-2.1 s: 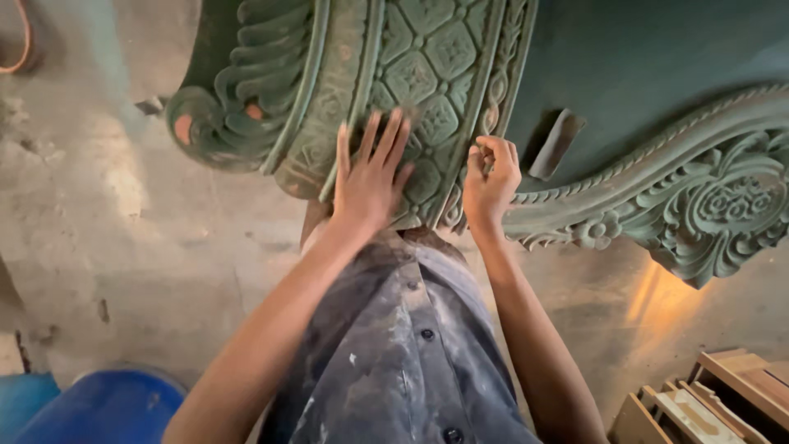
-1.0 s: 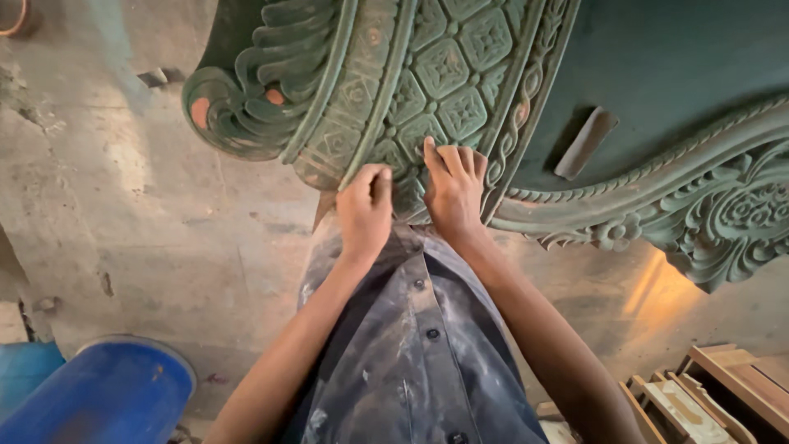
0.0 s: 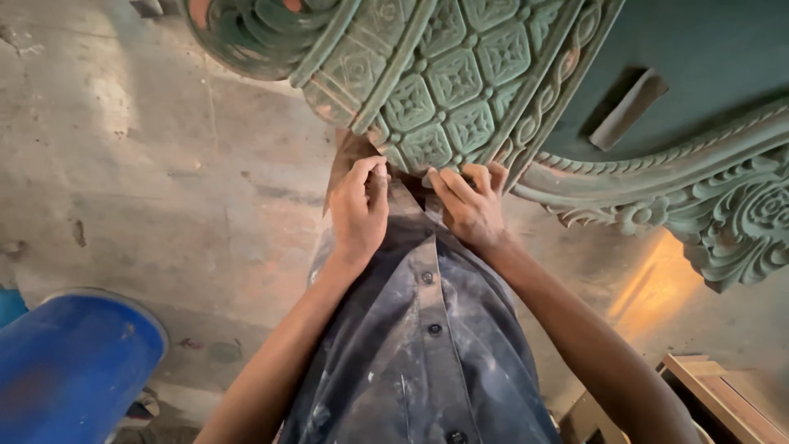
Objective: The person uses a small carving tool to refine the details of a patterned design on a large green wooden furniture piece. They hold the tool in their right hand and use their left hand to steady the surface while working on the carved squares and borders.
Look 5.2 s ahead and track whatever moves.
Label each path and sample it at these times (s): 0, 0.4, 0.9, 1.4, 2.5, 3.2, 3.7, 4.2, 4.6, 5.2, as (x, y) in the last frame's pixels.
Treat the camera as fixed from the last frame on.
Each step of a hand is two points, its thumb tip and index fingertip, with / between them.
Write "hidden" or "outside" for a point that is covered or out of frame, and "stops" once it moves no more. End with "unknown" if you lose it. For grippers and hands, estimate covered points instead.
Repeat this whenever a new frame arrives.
small folded piece of sandpaper: (428, 180) (415, 180) (436, 180) hidden (393, 145) (379, 142) (462, 100) (454, 136) (455, 132) (467, 120)
left hand: (383, 166)/(382, 160) (390, 194)/(399, 161) (385, 195)/(396, 156) (394, 188)/(402, 164) (362, 179)/(359, 154) (358, 179)/(355, 152) (421, 199)/(408, 148) (442, 196)/(447, 150) (443, 184)/(444, 144) (439, 188)/(445, 139)
right hand: (443, 195)/(430, 170) (436, 207)/(425, 188) (447, 200)/(441, 170) (471, 191)/(465, 160) (408, 174)/(391, 137) (385, 161)/(379, 139) (466, 132)/(461, 106) (470, 161)/(457, 131) (471, 161)/(458, 129) (476, 148)/(468, 121)

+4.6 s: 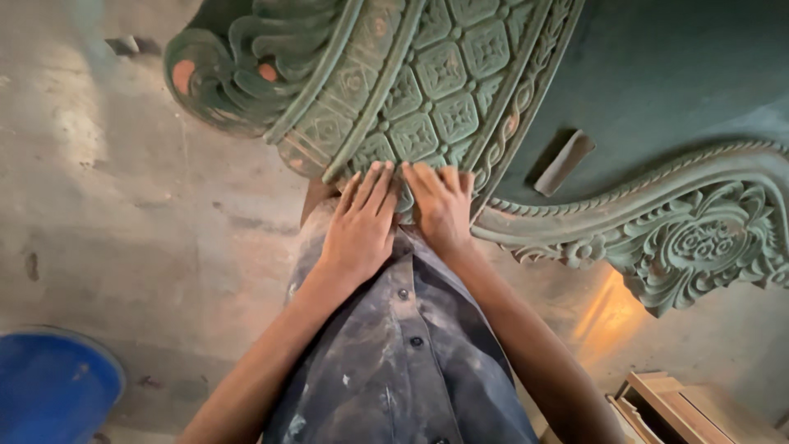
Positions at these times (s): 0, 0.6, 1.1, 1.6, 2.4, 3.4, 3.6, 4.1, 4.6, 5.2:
small folded piece of sandpaper: (406, 166) (417, 155) (418, 153) (427, 128) (403, 107) (458, 58) (463, 45) (458, 49) (498, 46) (491, 62)
left hand: (394, 218)/(394, 180) (391, 221)/(395, 175) (392, 216)/(399, 172) (398, 210)/(404, 166) (407, 213)/(411, 174) (426, 162)/(430, 113) (427, 149)/(432, 101) (426, 119)/(439, 67) (430, 112)/(445, 64) (426, 72)/(450, 18)
right hand: (421, 194)/(408, 164) (426, 182)/(417, 157) (425, 182)/(418, 150) (432, 158)/(429, 128) (411, 152)/(400, 114) (459, 110)/(452, 68) (464, 97)/(458, 51) (468, 109)/(456, 61) (476, 90)/(484, 33) (497, 78)/(504, 52)

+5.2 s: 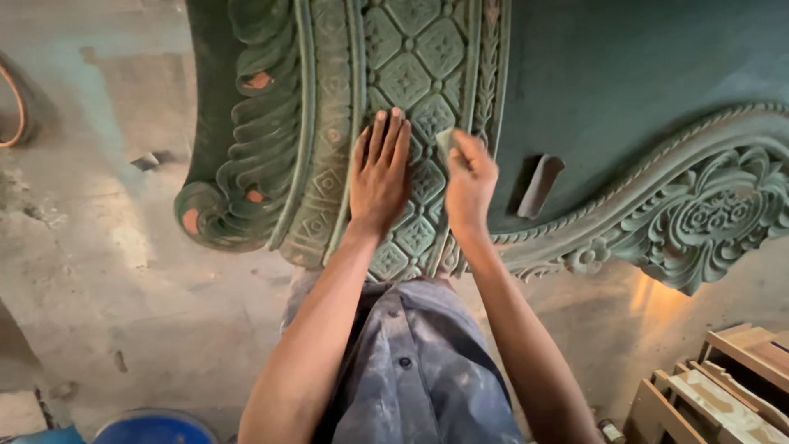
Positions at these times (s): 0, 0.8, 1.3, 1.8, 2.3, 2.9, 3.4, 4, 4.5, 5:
small folded piece of sandpaper: (445, 141) (447, 108) (449, 105) (431, 63) (424, 80) (452, 85) (448, 64) (441, 60) (442, 73) (386, 47)
left hand: (396, 159)/(404, 119) (399, 157)/(404, 122) (399, 153)/(402, 117) (403, 149)/(404, 115) (403, 142)/(406, 105) (411, 125)/(404, 84) (410, 126)/(405, 85) (412, 128)/(407, 86) (409, 126)/(406, 80) (410, 139)/(407, 101)
right hand: (453, 151)/(453, 132) (438, 109)/(449, 109) (441, 105)/(452, 106) (423, 65)/(435, 74) (421, 74)/(434, 79) (440, 81)/(455, 82) (433, 59)/(447, 57) (431, 52)/(440, 56) (434, 70)/(444, 66) (379, 42)/(383, 38)

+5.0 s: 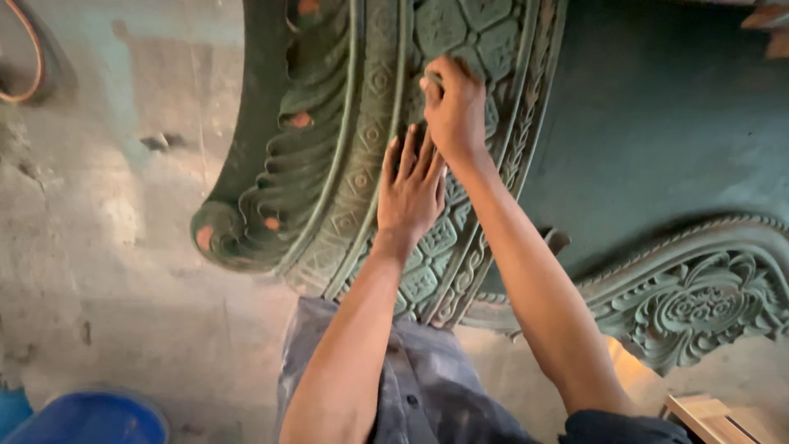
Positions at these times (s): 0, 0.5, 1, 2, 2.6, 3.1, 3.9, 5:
small folded piece of sandpaper: (433, 84) (452, 101) (468, 87) (488, 61) (472, 61) (489, 95) (507, 54) outside
left hand: (439, 172)/(442, 136) (442, 168)/(440, 132) (441, 165)/(438, 128) (440, 165)/(438, 127) (442, 165)/(438, 128) (442, 165)/(436, 128) (441, 163)/(435, 126) (422, 33)/outside
right hand: (426, 78)/(431, 75) (438, 99)/(455, 98) (457, 80)/(471, 86) (475, 55)/(492, 63) (458, 58)/(479, 74) (475, 93)/(489, 99) (505, 33)/(519, 46) outside

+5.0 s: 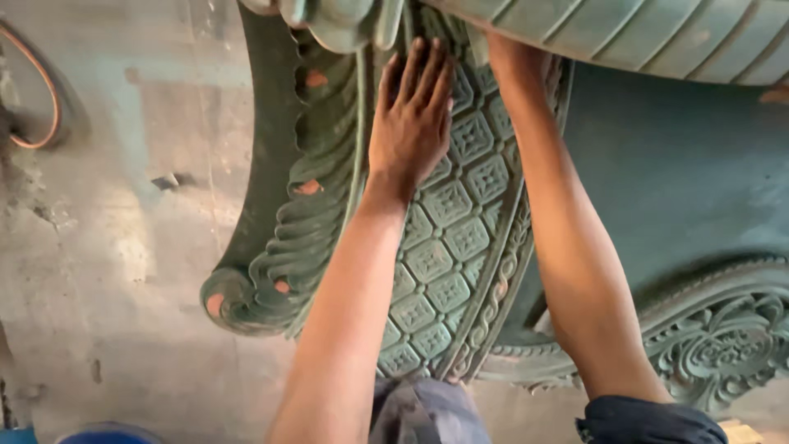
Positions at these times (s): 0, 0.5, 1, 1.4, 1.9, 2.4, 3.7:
small folded piece of sandpaper: (477, 43) (463, 19) (454, 11) (446, 4) outside (448, 61) (456, 97)
left hand: (447, 92)/(447, 44) (442, 85)/(441, 37) (412, 78)/(408, 27) (412, 62)/(399, 11) (413, 57)/(394, 5) (416, 53)/(395, 11) (419, 51)/(393, 12)
right hand: (478, 10)/(502, 19) outside unknown

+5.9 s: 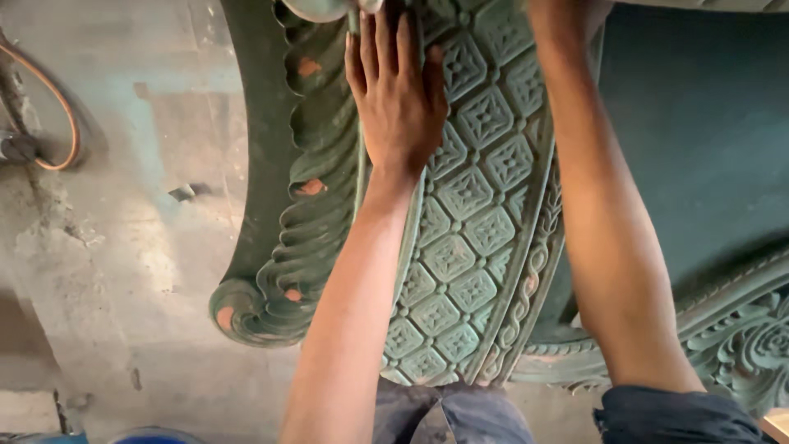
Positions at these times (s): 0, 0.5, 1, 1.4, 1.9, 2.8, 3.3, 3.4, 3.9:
small folded piece of sandpaper: hidden hidden hidden hidden hidden hidden hidden (592, 83) (587, 131)
left hand: (434, 53)/(400, 15) (436, 50)/(398, 15) (433, 51)/(397, 16) (433, 48)/(397, 12) (433, 45)/(398, 8) (432, 45)/(390, 6) (434, 44)/outside (434, 28)/outside (424, 43)/(381, 4)

